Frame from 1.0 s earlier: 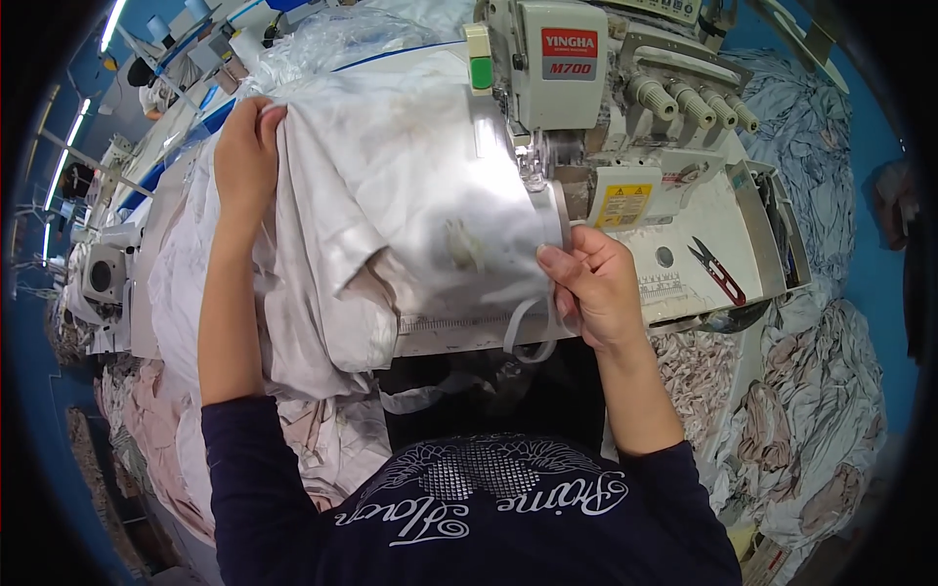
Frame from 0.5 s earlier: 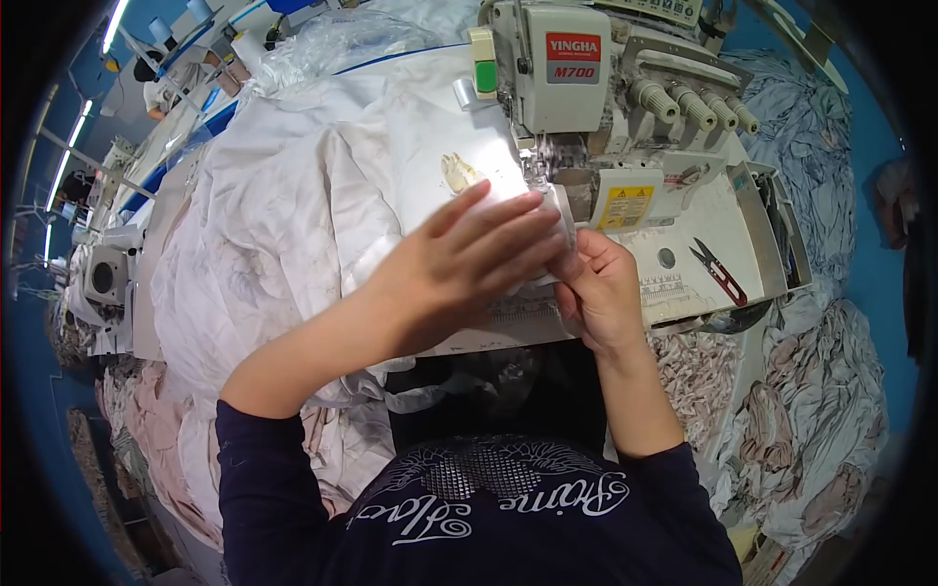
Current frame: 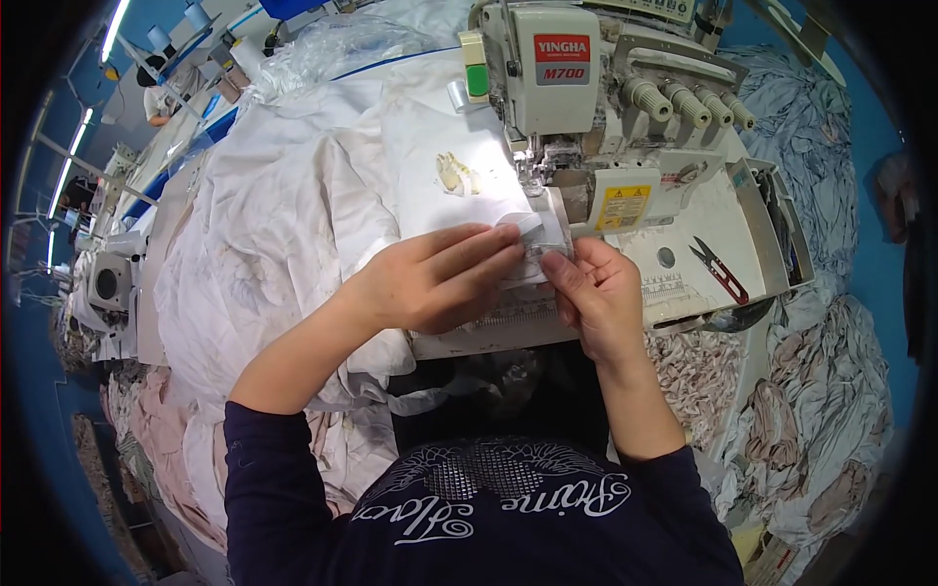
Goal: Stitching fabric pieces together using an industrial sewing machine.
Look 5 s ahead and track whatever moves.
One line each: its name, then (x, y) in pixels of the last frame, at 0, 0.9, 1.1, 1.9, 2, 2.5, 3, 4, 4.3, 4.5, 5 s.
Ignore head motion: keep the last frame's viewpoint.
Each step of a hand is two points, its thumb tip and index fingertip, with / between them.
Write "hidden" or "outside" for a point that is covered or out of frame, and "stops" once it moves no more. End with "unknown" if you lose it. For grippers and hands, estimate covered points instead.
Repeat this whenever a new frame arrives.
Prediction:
white and beige garment: (337, 227) (330, 225) (325, 219) (271, 242) (269, 248) (269, 252) (263, 261) stops
red and black thread snips: (720, 271) (720, 271) (720, 271) (716, 247) (713, 247) (722, 246) (716, 234) (517, 226) (498, 213) (490, 201) (578, 203)
left hand: (478, 271)/(523, 243) (475, 259)/(510, 229) (473, 241)/(508, 215) (410, 176)/(417, 155) (415, 168)/(414, 155) (415, 169)/(419, 155) (412, 169)/(417, 156) (412, 178)/(406, 171) (412, 178)/(405, 170) (411, 181)/(407, 172) (405, 175)/(398, 167)
right hand: (548, 255)/(545, 265) (541, 265)/(554, 233) (539, 252)/(541, 228) (708, 245)/(719, 233) (704, 245)/(715, 231) (710, 235)/(721, 234) (721, 244)/(729, 232) (558, 235)/(565, 190) (540, 219)/(549, 181) (531, 208)/(541, 180) (612, 221)/(632, 190)

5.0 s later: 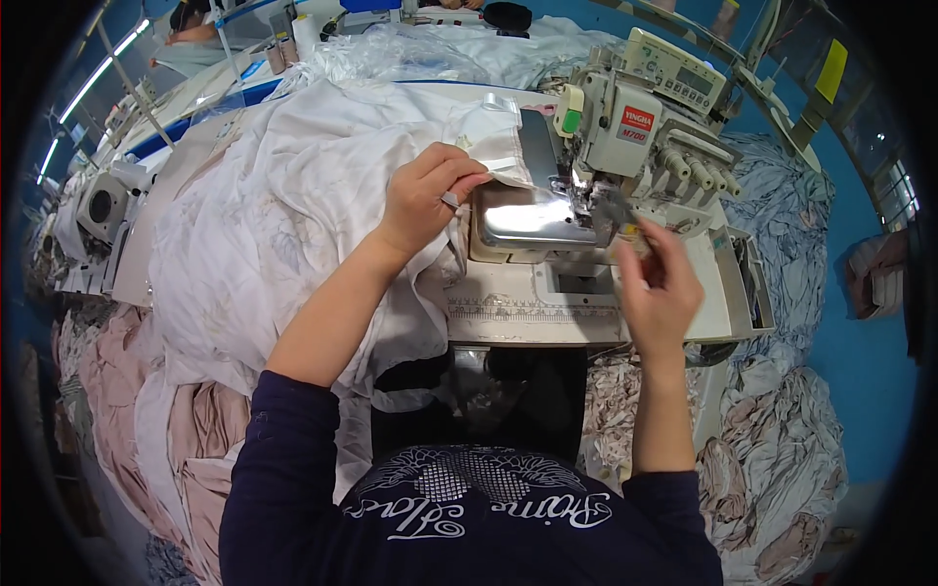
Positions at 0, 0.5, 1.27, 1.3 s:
white and beige garment: (319, 217) (286, 257) (307, 298) (305, 300)
red and black thread snips: (624, 223) (711, 287) (684, 390) (684, 390)
left hand: (481, 177)/(479, 168) (151, 229)/(145, 233) (397, 377)/(344, 336) (391, 372)/(343, 336)
right hand: (633, 247)/(651, 227) (711, 285)/(718, 278) (352, 353)/(357, 329) (353, 356)/(357, 329)

